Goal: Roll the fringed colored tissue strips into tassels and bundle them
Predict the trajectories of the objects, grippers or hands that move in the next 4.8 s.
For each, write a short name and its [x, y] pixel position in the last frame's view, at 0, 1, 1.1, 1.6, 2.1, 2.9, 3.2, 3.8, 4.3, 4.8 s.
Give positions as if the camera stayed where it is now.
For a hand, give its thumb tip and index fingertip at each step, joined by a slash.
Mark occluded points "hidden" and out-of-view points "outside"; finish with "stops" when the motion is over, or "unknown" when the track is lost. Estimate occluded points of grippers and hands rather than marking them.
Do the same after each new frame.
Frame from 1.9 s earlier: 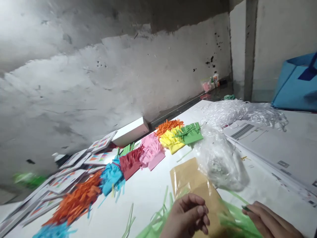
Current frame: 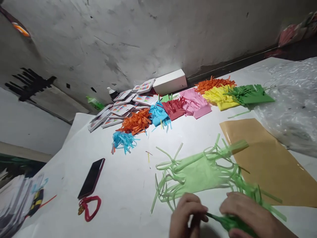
light green rolled tissue tassel: [225, 221] [134, 190] [136, 191] stops
light green fringed tissue sheet: [198, 175] [201, 181] [202, 180] [202, 171] [203, 170] [202, 178] [201, 177] [206, 182] [205, 183] [209, 186]
left hand: [198, 215]/[205, 215] [171, 174]/[169, 162] [191, 193]/[187, 171] [187, 174]/[189, 180] [196, 174]/[196, 165] [189, 181]/[190, 185] [190, 181]/[192, 178] [190, 185]/[193, 190] [196, 185]/[198, 186] [198, 185]/[201, 190]
right hand: [230, 222]/[224, 213] [229, 190]/[214, 187] [229, 189]/[214, 187] [213, 164]/[214, 172] [212, 174]/[212, 182] [213, 166]/[217, 176] [212, 178]/[213, 188] [221, 175]/[222, 182] [214, 180]/[215, 190] [225, 180]/[221, 189]

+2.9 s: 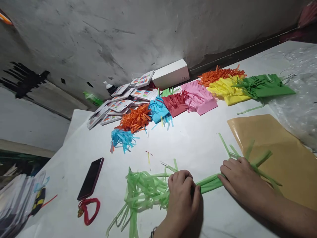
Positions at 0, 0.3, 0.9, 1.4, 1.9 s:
light green fringed tissue sheet: [209, 184] [207, 184] [213, 190] [212, 191] [217, 194]
left hand: [193, 186]/[195, 191] [195, 186]/[197, 183] [195, 192]/[199, 198] [202, 191]/[204, 193] [204, 192]/[207, 197]
right hand: [221, 171]/[227, 182] [221, 185]/[222, 196] [231, 182]/[232, 191] [223, 188]/[224, 198] [236, 189]/[231, 198]

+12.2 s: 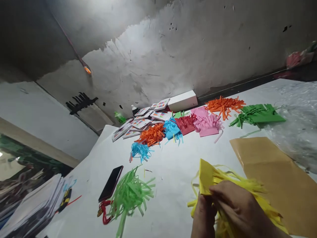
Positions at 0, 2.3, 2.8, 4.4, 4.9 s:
stack of yellow fringed tissue: [209, 180] [215, 180] [213, 189] [206, 102] [227, 120]
right hand: [213, 196]/[208, 197] [218, 193]/[213, 200] [220, 187]/[223, 194] unknown

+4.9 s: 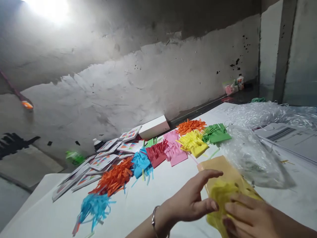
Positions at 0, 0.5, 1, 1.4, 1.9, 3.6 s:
yellow fringed tissue sheet: [229, 204] outside outside outside outside outside
left hand: [217, 204]/[220, 174] outside outside outside outside outside
right hand: [234, 234]/[216, 233] outside outside outside [211, 231]/[191, 225] unknown

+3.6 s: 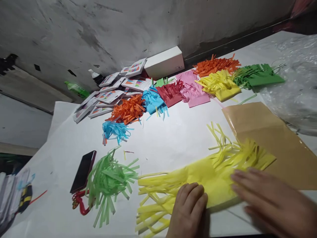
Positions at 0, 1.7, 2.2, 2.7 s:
yellow fringed tissue sheet: [211, 182] [205, 186] [215, 183] [212, 188]
left hand: [204, 206]/[208, 196] [190, 175]/[192, 179] [200, 184]/[206, 186] [203, 189]/[210, 191]

